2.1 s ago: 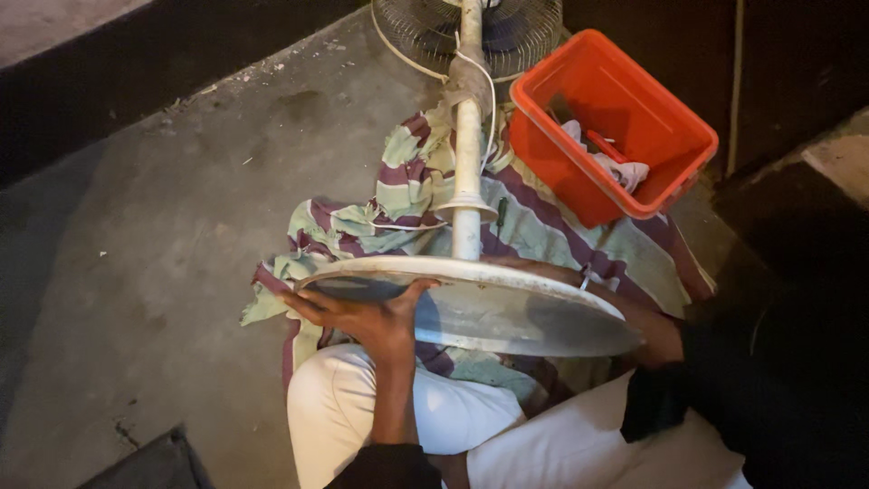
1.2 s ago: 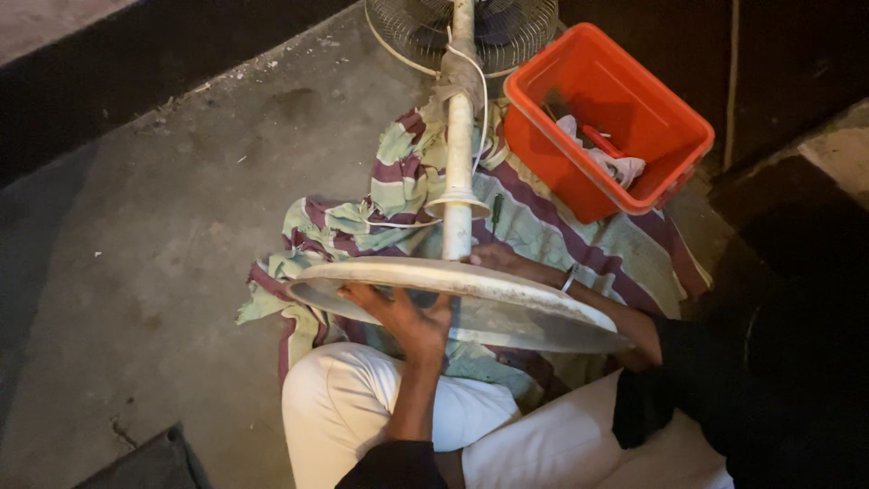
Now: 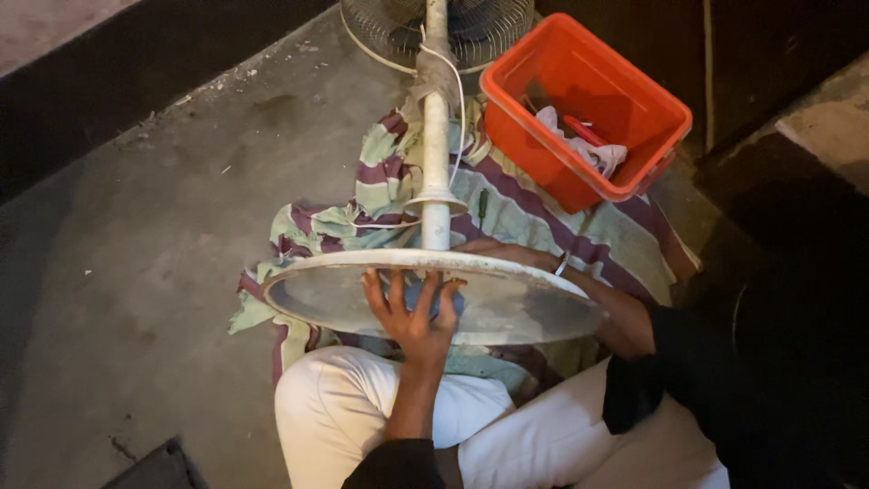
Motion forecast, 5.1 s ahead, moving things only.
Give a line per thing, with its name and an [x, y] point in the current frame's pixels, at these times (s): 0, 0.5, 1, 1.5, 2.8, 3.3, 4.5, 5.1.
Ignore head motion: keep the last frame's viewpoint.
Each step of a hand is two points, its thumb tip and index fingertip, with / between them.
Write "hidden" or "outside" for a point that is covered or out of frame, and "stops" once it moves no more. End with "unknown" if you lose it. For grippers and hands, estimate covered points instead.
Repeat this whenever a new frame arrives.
round white fan base: [434, 296] [426, 290] [415, 298] [415, 302] [431, 315] stops
left hand: [453, 284]/[437, 275] [449, 279]/[428, 265] [445, 275]/[424, 263] [445, 277]/[422, 264] [412, 288]/[401, 296] [432, 295]/[439, 304] [414, 301]/[424, 294] [425, 306]/[429, 289]
right hand: [459, 252]/[446, 265] [475, 256]/[461, 257] [555, 292]/[555, 282] [532, 287]/[535, 279] [637, 346]/[666, 337] [525, 360]/[524, 350] [493, 359]/[499, 356] [455, 329]/[448, 318]

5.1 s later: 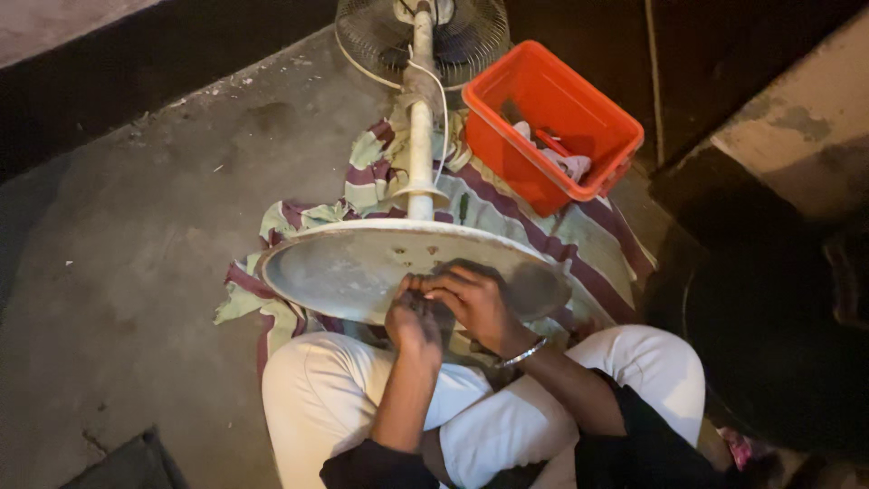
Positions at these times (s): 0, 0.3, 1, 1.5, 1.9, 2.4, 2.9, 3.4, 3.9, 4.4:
left hand: [406, 291]/[410, 277] [421, 272]/[429, 271] [426, 268]/[426, 266] [425, 264]/[416, 253] stops
right hand: [433, 296]/[427, 286] [443, 279]/[435, 265] [439, 273]/[445, 257] [441, 272]/[448, 261] [445, 274]/[448, 259] [442, 274]/[447, 260] stops

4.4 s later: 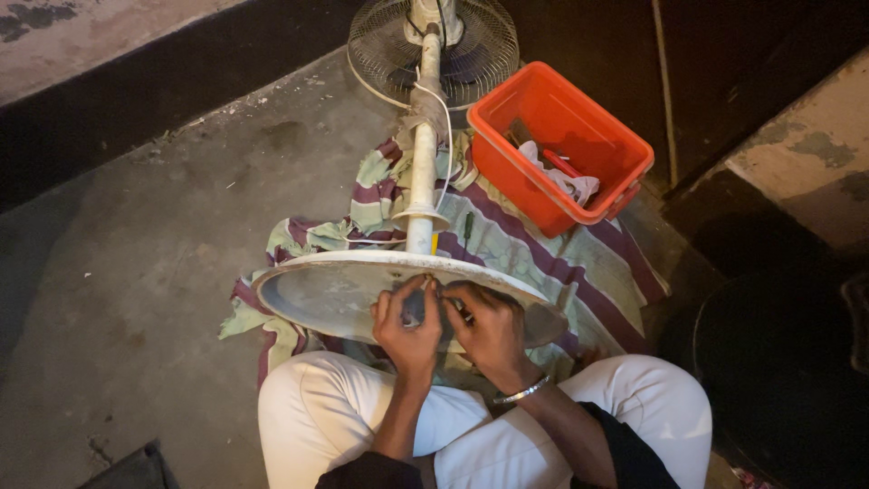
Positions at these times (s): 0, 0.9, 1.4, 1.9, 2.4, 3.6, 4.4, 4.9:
left hand: [430, 285]/[418, 278] [406, 298]/[404, 295] [407, 314]/[416, 296] [416, 309]/[425, 294] [424, 302]/[431, 292] [429, 294]/[433, 290] [432, 292]/[435, 294] [434, 299]/[430, 291]
right hand: [446, 304]/[448, 292] [449, 307]/[453, 295] [437, 326]/[437, 313] [439, 321]/[430, 303] [442, 309]/[439, 296] [444, 309]/[448, 305] stops

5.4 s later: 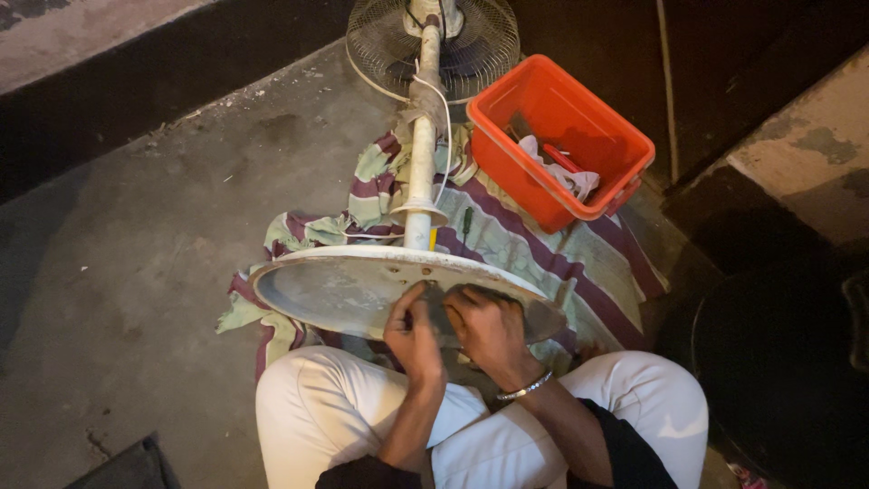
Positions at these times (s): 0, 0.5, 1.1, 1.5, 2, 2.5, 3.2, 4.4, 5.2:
left hand: [420, 300]/[422, 287] [387, 316]/[389, 302] [378, 295]/[385, 283] [401, 291]/[401, 285] [406, 288]/[403, 285] [417, 296]/[403, 284] [405, 304]/[400, 287] [380, 309]/[372, 298] [384, 290]/[377, 282]

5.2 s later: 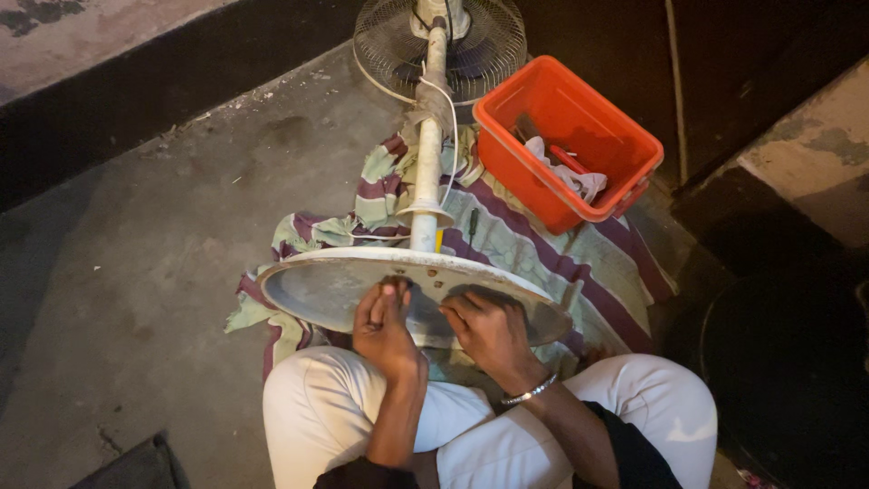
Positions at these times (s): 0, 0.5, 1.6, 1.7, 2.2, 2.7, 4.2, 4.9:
small rusty nut: [399, 278] [402, 275] [402, 276] [400, 273] [403, 273] [399, 276] [420, 277] [420, 277]
left hand: [388, 293]/[381, 284] [402, 280]/[391, 277] [414, 283]/[384, 278] [416, 284]/[385, 279] [405, 284]/[385, 275] [401, 281]/[391, 279] [417, 287]/[412, 280] [418, 294]/[415, 283]
right hand: [443, 311]/[446, 306] [443, 312]/[448, 309] [443, 314]/[447, 308] [443, 313]/[447, 309] [462, 334]/[461, 315] [463, 335]/[477, 311] [466, 358]/[471, 342] [451, 357]/[461, 339]

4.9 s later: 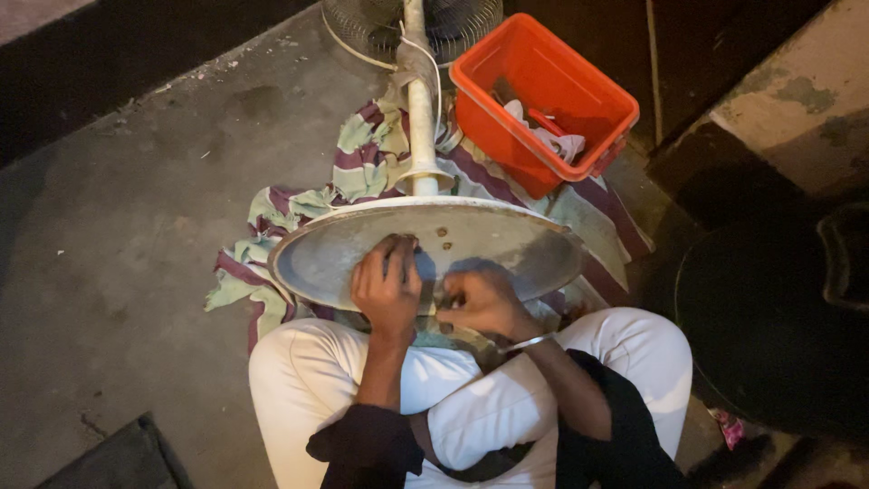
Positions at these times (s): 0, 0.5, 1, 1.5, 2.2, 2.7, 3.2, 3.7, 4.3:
small metal wrench: [445, 299] [448, 268] stops
left hand: [408, 252]/[405, 240] [410, 254]/[409, 257] [402, 244]/[428, 262] [435, 258]/[448, 261] [439, 254]/[451, 256] [439, 255]/[459, 255] [437, 254]/[454, 257] [434, 251]/[456, 253] [431, 249]/[449, 258]
right hand: [443, 316]/[451, 299] [441, 271]/[440, 274] [443, 264]/[440, 269] [451, 259]/[437, 264] [445, 264]/[436, 275] [449, 265]/[439, 280] [436, 276]/[436, 279] [444, 263]/[437, 274] [448, 265]/[436, 279]

